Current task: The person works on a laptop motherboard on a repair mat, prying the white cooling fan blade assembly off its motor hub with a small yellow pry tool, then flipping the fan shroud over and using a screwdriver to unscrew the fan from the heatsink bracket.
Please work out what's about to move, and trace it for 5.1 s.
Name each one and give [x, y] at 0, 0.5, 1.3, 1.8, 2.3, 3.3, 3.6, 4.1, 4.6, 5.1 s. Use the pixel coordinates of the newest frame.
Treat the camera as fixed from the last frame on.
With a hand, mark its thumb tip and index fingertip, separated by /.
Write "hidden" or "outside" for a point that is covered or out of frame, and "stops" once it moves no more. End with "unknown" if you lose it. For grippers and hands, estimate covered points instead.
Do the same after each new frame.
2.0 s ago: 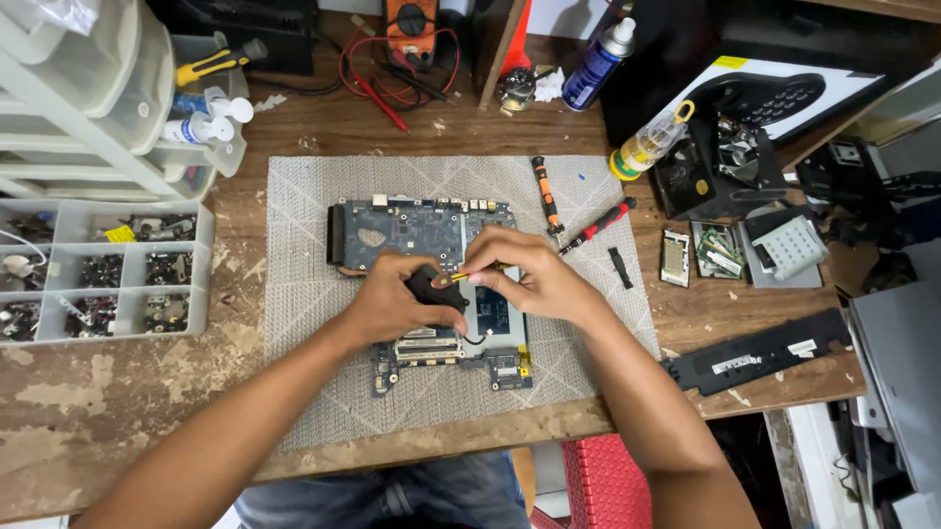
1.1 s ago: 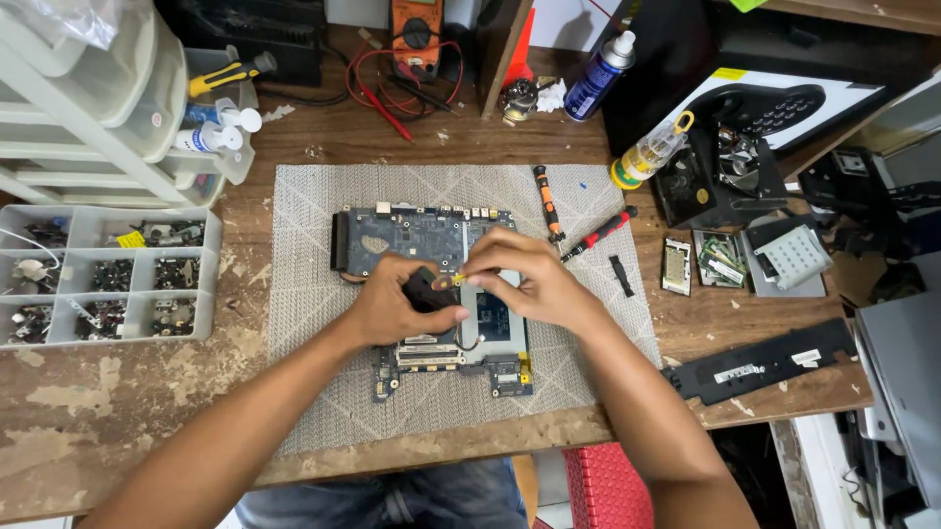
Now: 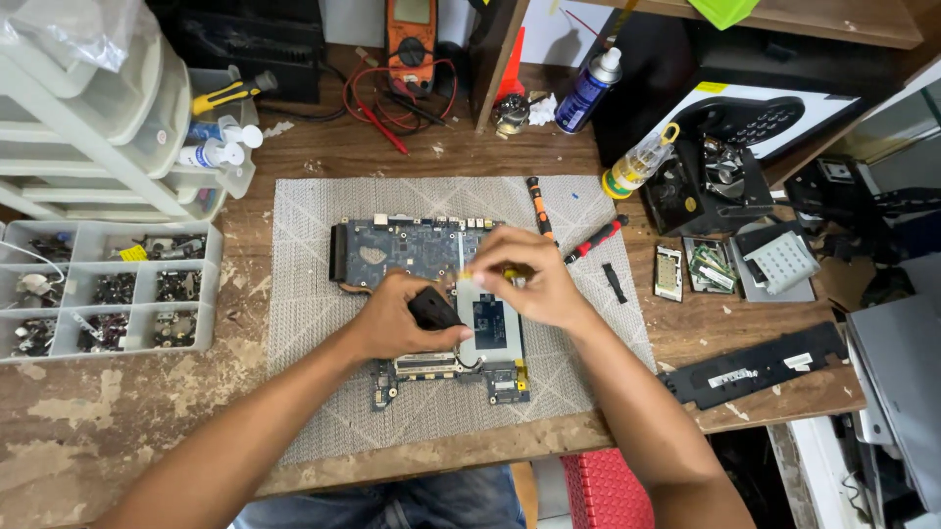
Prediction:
black laptop cooling fan: [434, 309] [431, 297] [438, 296] [442, 294] [450, 299] [442, 294] [434, 289] [423, 283] stops
small yellow brush-like tool: [493, 273] [514, 245] [542, 283] [542, 283] [542, 283] [534, 275] [514, 266] [487, 268] [495, 261] [479, 273]
left hand: [465, 334]/[447, 326] [466, 323]/[447, 313] [469, 308]/[449, 299] [470, 308]/[449, 303] [476, 311]/[454, 305] [462, 296]/[459, 286] [455, 295]/[453, 283] [440, 281]/[438, 276] stops
right hand: [469, 280]/[464, 277] [502, 253]/[498, 245] unknown

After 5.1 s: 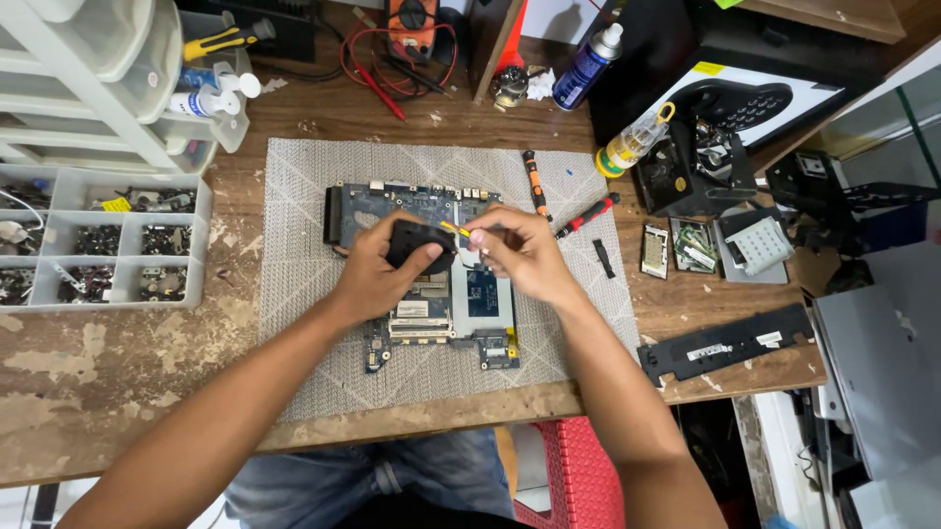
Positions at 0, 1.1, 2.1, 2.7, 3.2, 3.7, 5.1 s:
black laptop cooling fan: [421, 245] [411, 235] [402, 224] [407, 225] stops
small yellow brush-like tool: [476, 237] [477, 230] [500, 212] [476, 237] [475, 240] [478, 238] [536, 232]
left hand: [442, 245]/[436, 242] [433, 233]/[429, 230] [423, 218]/[399, 209] [431, 229]/[401, 210] [433, 232]/[402, 220] [435, 234]/[405, 226] [433, 237]/[404, 208]
right hand: [476, 234]/[463, 231] [465, 230]/[459, 225] [497, 206]/[495, 197] [474, 236]/[469, 230] [465, 235]/[464, 234] [468, 234]/[471, 239] [520, 205]/[521, 197]

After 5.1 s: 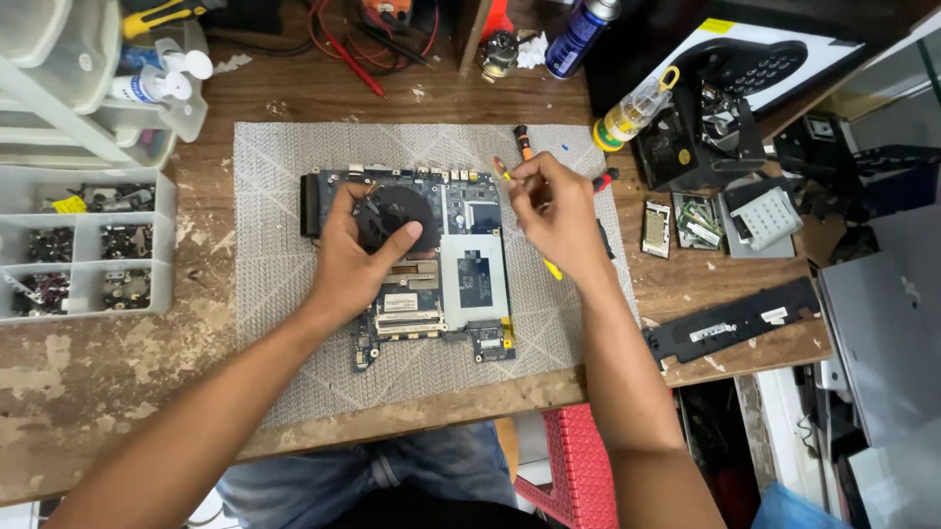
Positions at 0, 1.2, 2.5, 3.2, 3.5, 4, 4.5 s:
black laptop cooling fan: [393, 219] [413, 232] [416, 192] [428, 200] [428, 198] [428, 195] [423, 205]
left hand: [416, 230]/[385, 199] [421, 244]/[427, 191] [401, 223]/[367, 177] [414, 231]/[394, 183] [412, 225]/[396, 186] [404, 220]/[391, 197] [398, 215]/[386, 196]
right hand: [511, 189]/[513, 180] [454, 261]/[441, 202] [460, 219]/[462, 176] [459, 221]/[459, 176] [455, 229]/[458, 169] [454, 233]/[461, 169] [451, 236]/[461, 179]

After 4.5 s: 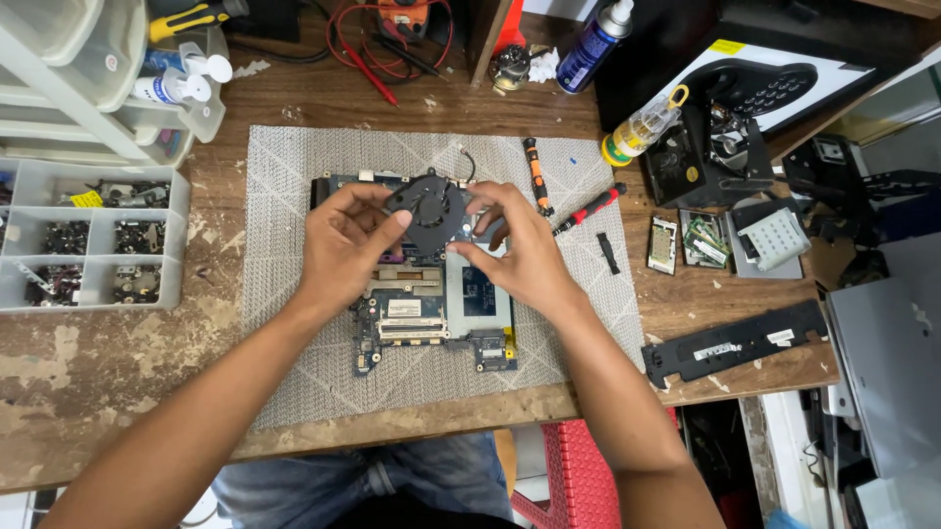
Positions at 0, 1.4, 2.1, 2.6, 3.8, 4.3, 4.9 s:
black laptop cooling fan: [431, 212] [368, 205] [364, 211] [362, 213] [365, 223] [362, 239] [358, 236]
orange and black screwdriver: [538, 178] [538, 178] [538, 178] [538, 178] [538, 178] [538, 178] [485, 167]
laptop motherboard with heatsink: [425, 273] [425, 273] [425, 273] [425, 273] [424, 281] [426, 293] [431, 298]
left hand: [406, 220]/[394, 201] [329, 182]/[319, 141] [317, 240]/[327, 146] [312, 240]/[323, 150] [331, 250]/[339, 181] [339, 272]/[345, 195] [332, 259]/[341, 196]
right hand: [458, 243]/[469, 187] [371, 233]/[353, 159] [371, 239]/[356, 176] [370, 233]/[355, 173] [376, 237]/[367, 173] [376, 258]/[361, 185] [486, 180]/[489, 148]

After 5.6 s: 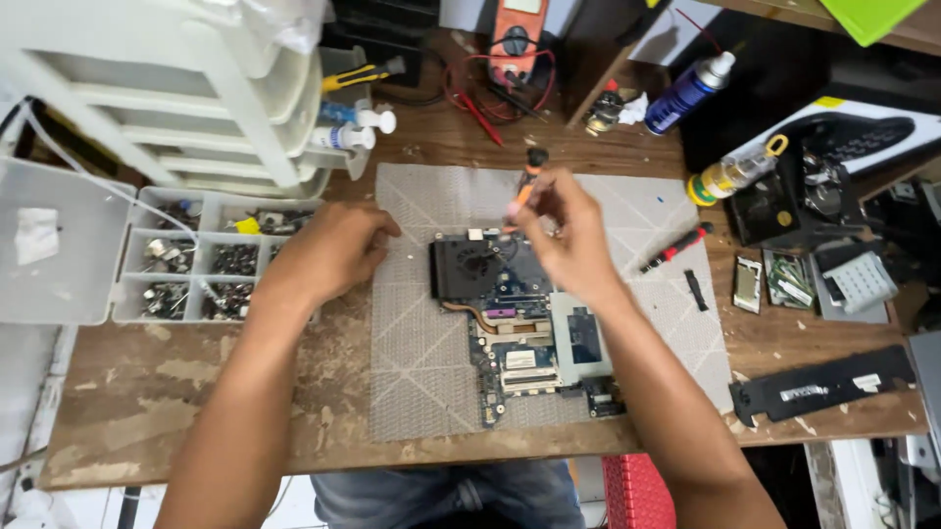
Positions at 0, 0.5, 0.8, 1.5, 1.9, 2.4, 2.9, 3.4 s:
orange and black screwdriver: [525, 191] [444, 231] [486, 211] [505, 211] stops
left hand: [384, 250]/[392, 238] [385, 255]/[393, 243] [409, 265]/[416, 252] [439, 249]/[447, 240] [437, 253]/[449, 234] [438, 253]/[454, 213] [444, 258]/[466, 209] [459, 265]/[468, 218]
right hand: [511, 209]/[523, 193] [436, 240]/[444, 226] [488, 217]/[503, 202] [508, 214]/[520, 200] [514, 213]/[527, 200] [513, 220]/[527, 208] [492, 222]/[511, 200] [498, 225]/[552, 178]

